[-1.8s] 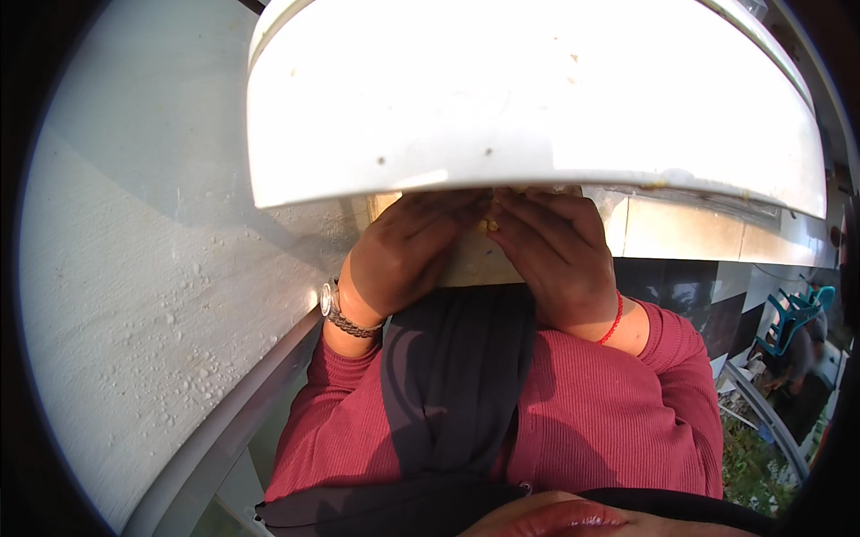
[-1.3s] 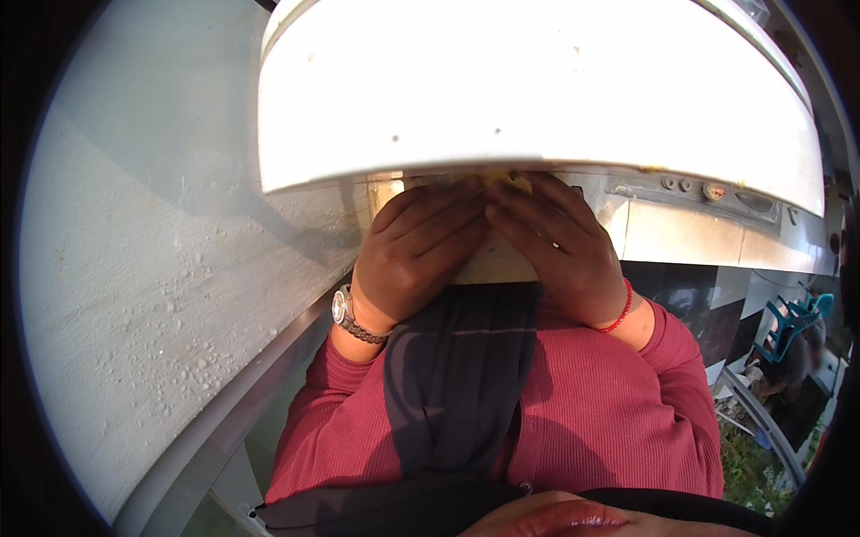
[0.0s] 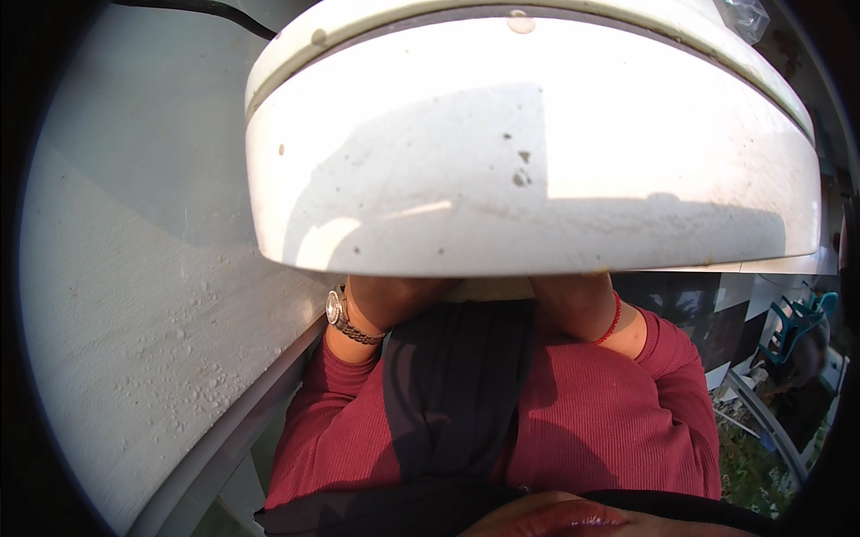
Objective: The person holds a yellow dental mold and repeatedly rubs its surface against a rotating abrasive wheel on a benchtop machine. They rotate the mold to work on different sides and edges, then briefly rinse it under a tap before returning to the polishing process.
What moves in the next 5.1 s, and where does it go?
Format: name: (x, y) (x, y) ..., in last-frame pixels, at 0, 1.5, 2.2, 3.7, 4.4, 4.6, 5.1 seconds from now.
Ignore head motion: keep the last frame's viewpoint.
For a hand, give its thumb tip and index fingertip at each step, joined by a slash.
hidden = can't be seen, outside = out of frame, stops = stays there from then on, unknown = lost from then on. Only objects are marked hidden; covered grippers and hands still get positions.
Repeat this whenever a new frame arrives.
left hand: (455, 261)/(459, 236) (454, 257)/(461, 238) (454, 253)/(463, 239) (454, 249)/(462, 238) (458, 250)/(464, 237) (455, 250)/(464, 237) (472, 257)/(477, 242)
right hand: (524, 253)/(511, 234) (528, 250)/(519, 232) (528, 245)/(510, 228) (521, 241)/(509, 224) (526, 243)/(511, 227) (525, 242)/(514, 226) (531, 241)/(503, 217)

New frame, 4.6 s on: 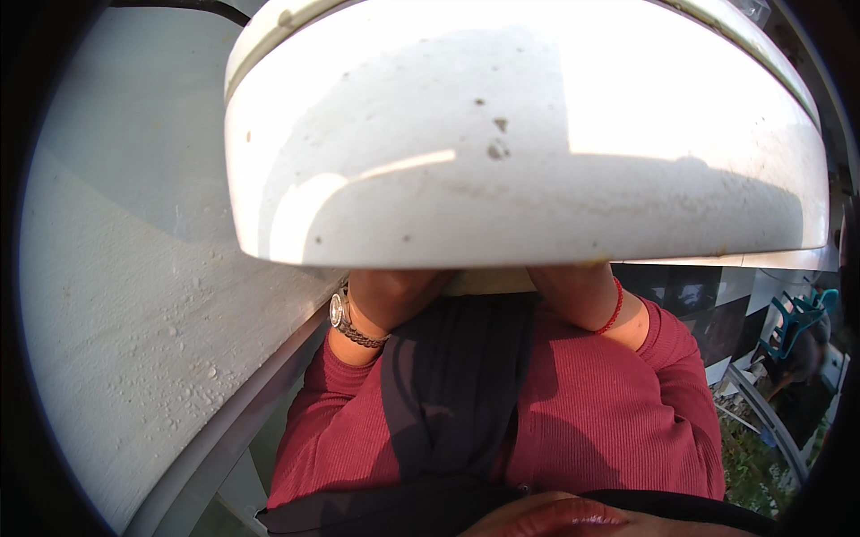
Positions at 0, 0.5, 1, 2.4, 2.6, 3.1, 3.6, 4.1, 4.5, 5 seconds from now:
left hand: (449, 242)/(457, 230) (464, 248)/(468, 234) (471, 246)/(476, 232) (468, 244)/(467, 231) (472, 248)/(471, 235) (480, 244)/(480, 234) (479, 241)/(480, 231) (475, 240)/(476, 229) (484, 245)/(487, 231) (481, 245)/(484, 233)
right hand: (514, 234)/(503, 218) (520, 232)/(492, 210) (518, 245)/(500, 227) (525, 241)/(504, 219) (525, 244)/(506, 224) (532, 245)/(515, 224) (533, 243)/(518, 225) (531, 243)/(517, 224) (540, 240)/(523, 226) (535, 240)/(525, 223)

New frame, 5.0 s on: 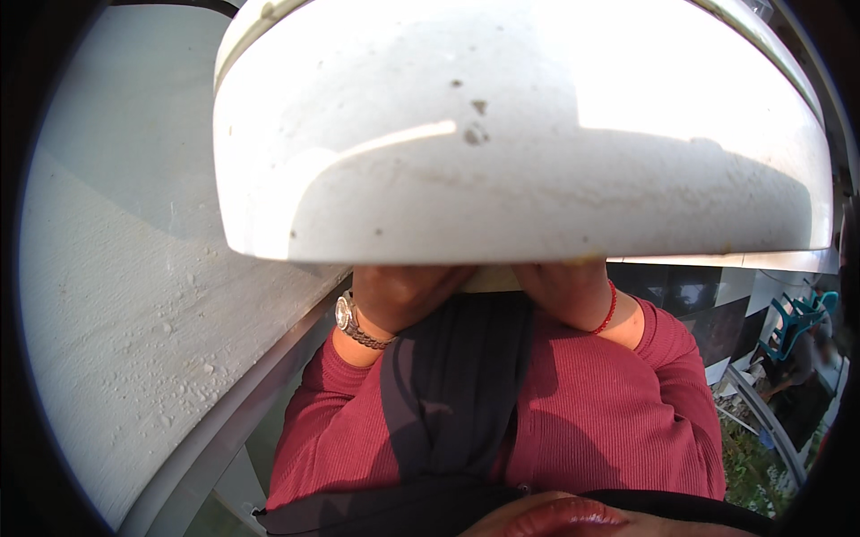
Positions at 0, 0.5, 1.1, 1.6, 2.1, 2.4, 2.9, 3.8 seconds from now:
left hand: (459, 241)/(461, 229) (452, 248)/(461, 233) (454, 243)/(460, 231) (466, 243)/(466, 228) (469, 239)/(466, 229) (468, 240)/(467, 228) (469, 243)/(469, 227) (449, 234)/(429, 187)
right hand: (513, 236)/(500, 219) (502, 246)/(491, 217) (507, 246)/(496, 220) (510, 238)/(492, 220) (511, 237)/(492, 216) (510, 239)/(494, 216) (510, 242)/(495, 219) (504, 255)/(485, 239)

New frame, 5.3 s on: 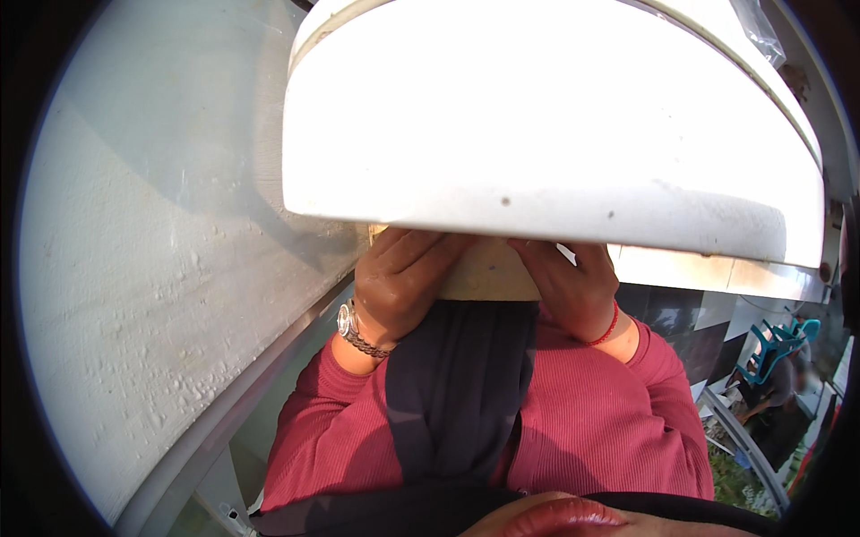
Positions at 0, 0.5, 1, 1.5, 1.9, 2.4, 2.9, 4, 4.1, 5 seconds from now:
left hand: (442, 255)/(459, 232) (435, 254)/(446, 237) (429, 271)/(434, 248) (429, 252)/(434, 233) (433, 245)/(437, 222) (432, 246)/(440, 222) (435, 245)/(443, 222) (461, 247)/(460, 204) (467, 252)/(467, 210) (465, 252)/(482, 216)
right hand: (525, 247)/(524, 232) (539, 260)/(537, 240) (527, 278)/(525, 253) (530, 267)/(534, 240) (539, 248)/(541, 224) (536, 247)/(540, 221) (540, 244)/(536, 227) (528, 253)/(532, 244) (535, 252)/(540, 242) (539, 246)/(545, 234)

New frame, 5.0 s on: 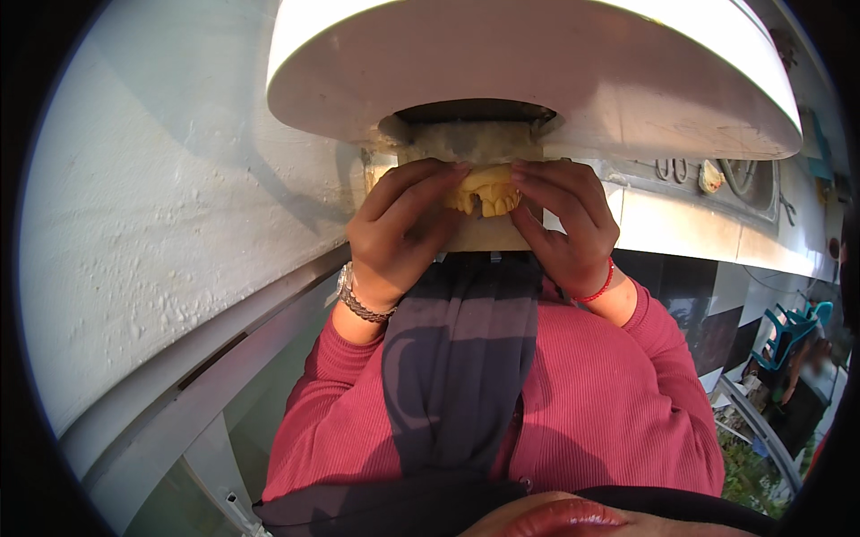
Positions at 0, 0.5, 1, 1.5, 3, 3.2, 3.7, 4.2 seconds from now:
yellow dental mold: (485, 191) (489, 175) (483, 166) (488, 171) (474, 171) (471, 166) (467, 143) (463, 138)
left hand: (448, 208)/(456, 166) (460, 203)/(451, 151) (461, 180)/(464, 142) (462, 179)/(445, 144) (455, 185)/(436, 169) (454, 197)/(430, 202) (448, 168)/(428, 169) (446, 162)/(426, 161)
right hand: (521, 199)/(520, 179) (521, 189)/(521, 158) (519, 182)/(493, 147) (520, 190)/(546, 156) (515, 191)/(523, 190) (505, 186)/(521, 188) (491, 167)/(507, 164) (488, 158)/(501, 153)

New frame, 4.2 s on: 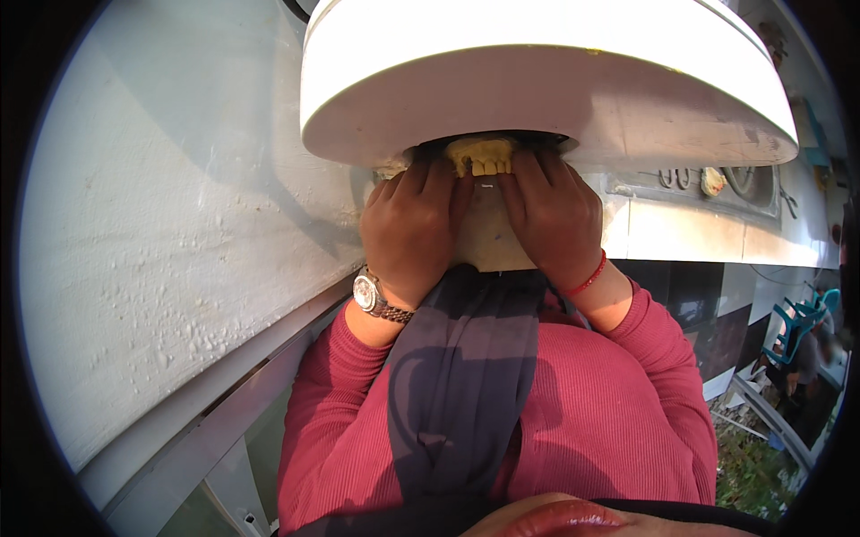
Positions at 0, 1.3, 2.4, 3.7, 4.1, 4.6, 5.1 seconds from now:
yellow dental mold: (481, 154) (479, 147) (479, 145) (474, 145) stops
left hand: (466, 177)/(446, 177) (463, 167)/(444, 170) (466, 165)/(445, 171) (462, 170)/(435, 176) (460, 161)/(437, 165) stops
right hand: (505, 173)/(518, 167) (501, 166)/(509, 152) (502, 162)/(512, 151) (492, 167)/(509, 159) (492, 158)/(505, 147) (492, 159)/(503, 150) (494, 161)/(506, 154)

